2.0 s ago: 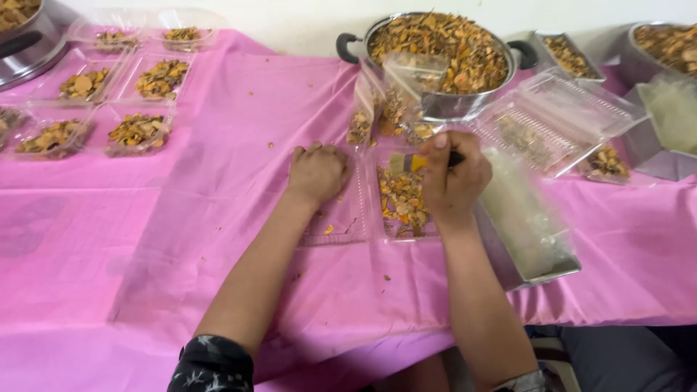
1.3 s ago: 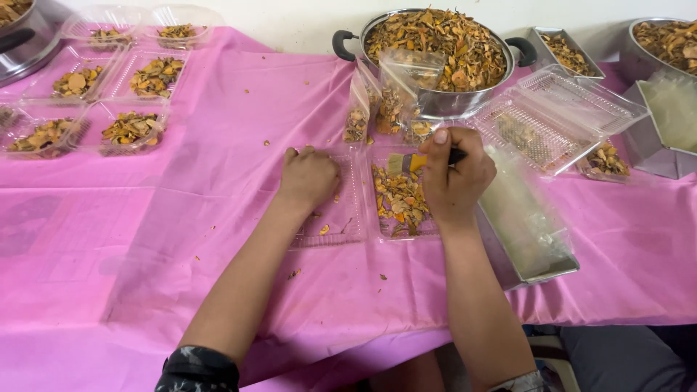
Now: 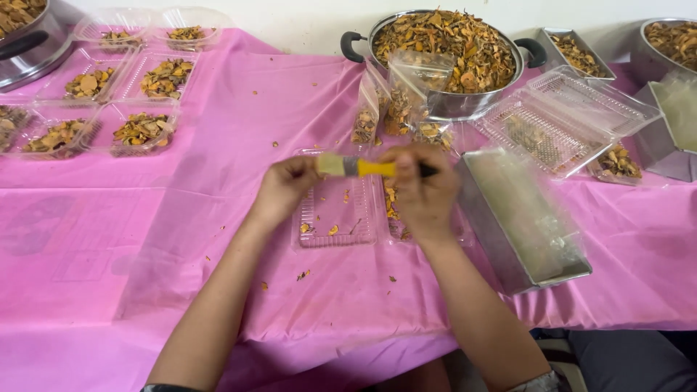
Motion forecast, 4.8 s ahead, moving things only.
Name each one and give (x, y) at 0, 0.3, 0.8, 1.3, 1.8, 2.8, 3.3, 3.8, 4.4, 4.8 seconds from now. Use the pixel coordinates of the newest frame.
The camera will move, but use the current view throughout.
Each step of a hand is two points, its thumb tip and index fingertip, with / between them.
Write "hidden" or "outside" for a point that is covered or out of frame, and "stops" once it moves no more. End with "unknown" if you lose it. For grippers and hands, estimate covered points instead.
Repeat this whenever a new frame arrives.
yellow-handled brush: (372, 168) (366, 170) (445, 142) (422, 155) (420, 157) (416, 164) (372, 177) (457, 135) (394, 145) (379, 167)
left hand: (316, 174)/(323, 169) (322, 169)/(329, 160) (367, 184)/(376, 166) (307, 221)/(304, 223) (319, 233)/(306, 223) (339, 228)/(325, 230) (306, 159)/(312, 145) (378, 170)/(402, 146) (353, 196)/(352, 199) (332, 159)/(336, 155)
right hand: (402, 149)/(391, 161) (390, 151)/(378, 161) (489, 115)/(470, 133) (447, 125)/(437, 144) (443, 125)/(433, 146) (429, 127)/(422, 147) (389, 157)/(380, 168) (516, 105)/(469, 124) (409, 125)/(404, 134) (399, 152)/(388, 161)

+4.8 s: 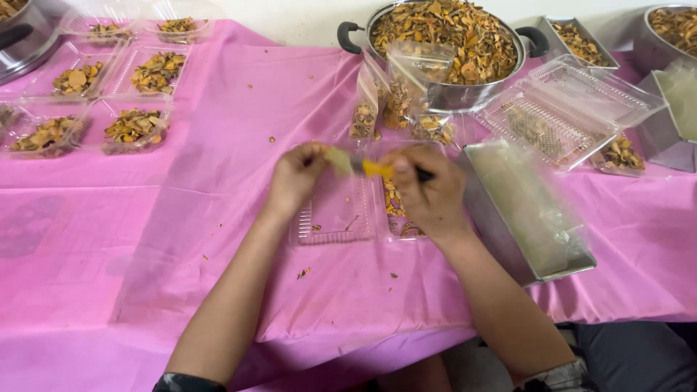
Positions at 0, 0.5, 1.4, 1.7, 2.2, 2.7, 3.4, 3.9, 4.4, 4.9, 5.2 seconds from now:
yellow-handled brush: (377, 169) (451, 132) (427, 147) (422, 151) (420, 156) (426, 154) (418, 157) (413, 161) (379, 163) (441, 144) (473, 154)
left hand: (329, 159)/(333, 155) (355, 160)/(360, 151) (298, 173)/(298, 164) (291, 192)/(295, 189) (297, 184)/(300, 187) (308, 227)/(305, 212) (316, 188)/(311, 190) (318, 190)/(313, 193) (318, 159)/(321, 146) (395, 185)/(394, 179) (385, 218)/(385, 207)
right hand: (397, 153)/(386, 162) (502, 116)/(469, 123) (451, 126)/(439, 140) (441, 130)/(432, 145) (436, 131)/(432, 147) (440, 131)/(438, 146) (431, 137)/(433, 151) (426, 143)/(428, 154) (421, 153)/(404, 162) (471, 125)/(452, 137) (503, 143)/(516, 117)

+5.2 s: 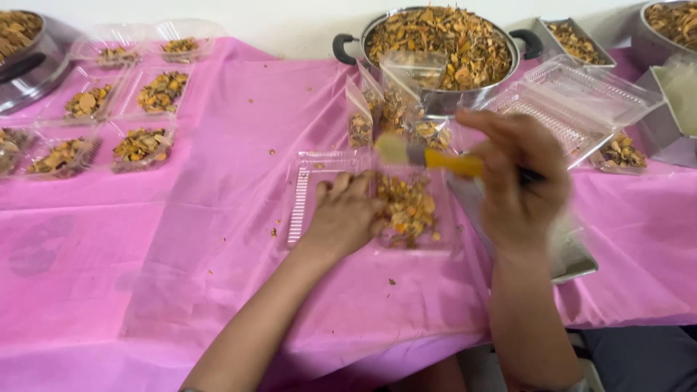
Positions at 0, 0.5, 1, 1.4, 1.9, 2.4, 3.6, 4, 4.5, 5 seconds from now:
yellow-handled brush: (455, 162) (338, 180) (246, 194) (276, 188) (222, 210) stops
clear plastic clamshell container: (371, 203) (337, 201) (327, 194) (326, 201) (296, 198) (295, 212) stops
small clear zip bag: hidden hidden hidden hidden hidden (520, 197) (316, 211) (305, 227) (315, 225) (325, 213)
left hand: (384, 224)/(385, 213) (348, 213)/(345, 207) (343, 215)/(333, 214) (364, 268)/(347, 253) (347, 251)/(340, 237) (362, 253)/(340, 246) (281, 214)/(350, 155) (260, 227)/(343, 164) (298, 259)/(357, 174) (335, 266)/(336, 182)
right hand: (489, 150)/(499, 125) (382, 242)/(378, 238) (239, 235)/(201, 251) (261, 219)/(254, 192) (520, 176)/(533, 160) (542, 201)/(546, 211) (341, 186)/(347, 139) (347, 202)/(345, 173) (348, 211)/(350, 182) (336, 263)/(320, 236)

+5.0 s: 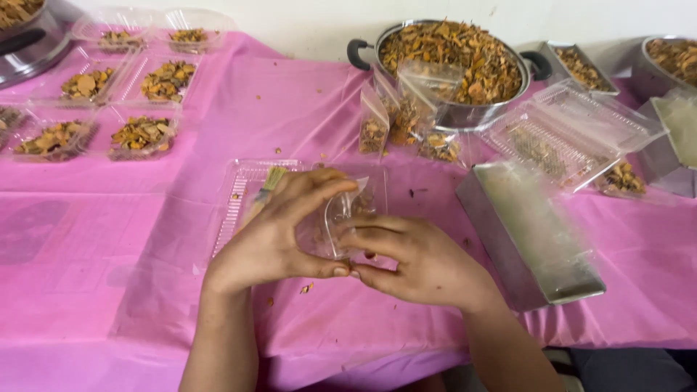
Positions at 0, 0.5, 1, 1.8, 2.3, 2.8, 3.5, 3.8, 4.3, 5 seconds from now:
small clear zip bag: (343, 220) (308, 194) (298, 182) (340, 207) (348, 202) (350, 195) (320, 182) (326, 194) (346, 199) (300, 177)
bunch of dried orange herb slices: (359, 246) (359, 246) (334, 225) (355, 199) (352, 205) (359, 205) (355, 206) (353, 207) (350, 208) (314, 214)
left hand: (350, 275)/(357, 188) (330, 229)/(319, 162) (309, 201)/(299, 149) (346, 237)/(330, 178) (359, 233)/(339, 168) (369, 231)/(348, 161) (334, 211)/(305, 154) (333, 224)/(318, 168) (360, 234)/(342, 173) (331, 199)/(311, 145)
right hand: (351, 273)/(336, 243) (391, 199)/(386, 175) (328, 249)/(320, 214) (355, 197)/(344, 171) (371, 194)/(355, 163) (378, 175)/(369, 166) (364, 239)/(357, 237) (366, 220)/(355, 214) (369, 196)/(347, 170) (374, 156)/(363, 135)

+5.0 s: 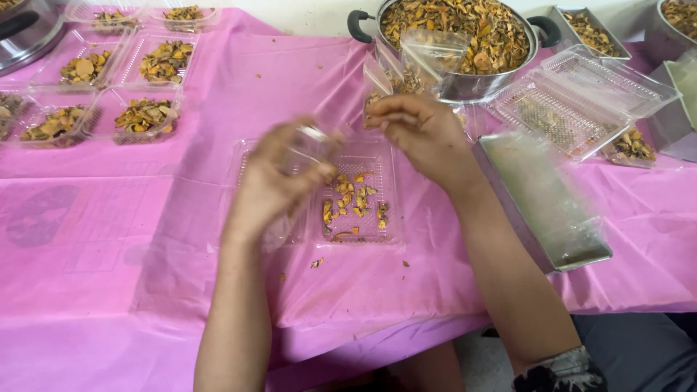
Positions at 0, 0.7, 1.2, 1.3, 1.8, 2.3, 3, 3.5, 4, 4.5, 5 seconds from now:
small clear zip bag: (307, 156) (283, 182) (278, 178) (280, 178) (280, 180) (280, 178) (270, 179) (273, 186) (295, 199) (293, 199) (303, 200)
bunch of dried orange herb slices: (324, 190) (281, 199) (279, 195) (280, 194) (280, 194) (280, 194) (274, 208) (274, 216) (291, 221) (291, 221) (297, 219)
left hand: (338, 177)/(316, 123) (269, 141)/(296, 120) (263, 135)/(293, 113) (270, 138)/(297, 114) (264, 141)/(289, 118) (267, 143)/(291, 119) (271, 147)/(290, 122) (280, 154)/(291, 138) (295, 142)/(295, 136) (290, 134)/(293, 137) (298, 144)/(299, 141)
right hand: (380, 132)/(369, 111) (323, 189)/(326, 165) (360, 183)/(347, 180) (348, 187)/(339, 177) (340, 192)/(343, 188) (321, 237)/(328, 210) (317, 233)/(324, 206) (327, 210)/(335, 208) (333, 214)/(339, 208) (346, 248)/(341, 207) (354, 231)/(346, 191)

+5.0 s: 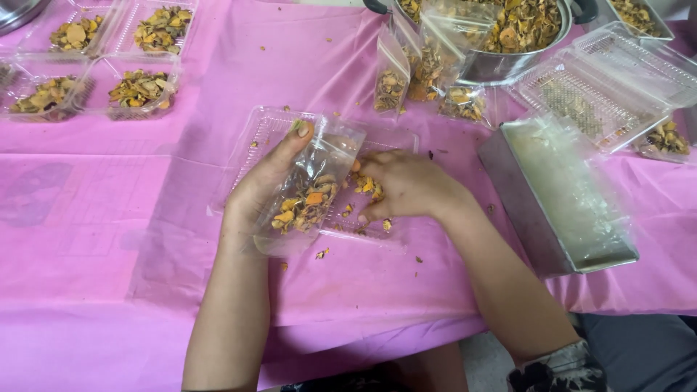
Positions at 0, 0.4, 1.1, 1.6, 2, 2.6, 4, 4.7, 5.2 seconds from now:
small clear zip bag: (313, 185) (242, 136) (357, 157) (350, 142) (285, 157) (266, 154) (300, 178) (301, 180) (308, 179)
bunch of dried orange herb slices: (306, 206) (255, 159) (362, 156) (351, 149) (288, 173) (270, 174) (296, 199) stops
left hand: (311, 125)/(309, 120) (212, 118)/(228, 69) (367, 184)/(350, 125) (372, 179)/(340, 102) (232, 116)/(283, 99) (214, 98)/(314, 109) (294, 111)/(350, 147) (303, 113)/(343, 135) (288, 104)/(294, 113)
right hand: (364, 218)/(356, 176) (374, 191)/(357, 187) (374, 148)/(366, 110) (414, 127)/(392, 120) (353, 203)/(356, 152) (368, 193)/(372, 192) (382, 223)/(373, 181) (396, 193)/(374, 171) (376, 178)/(373, 161)

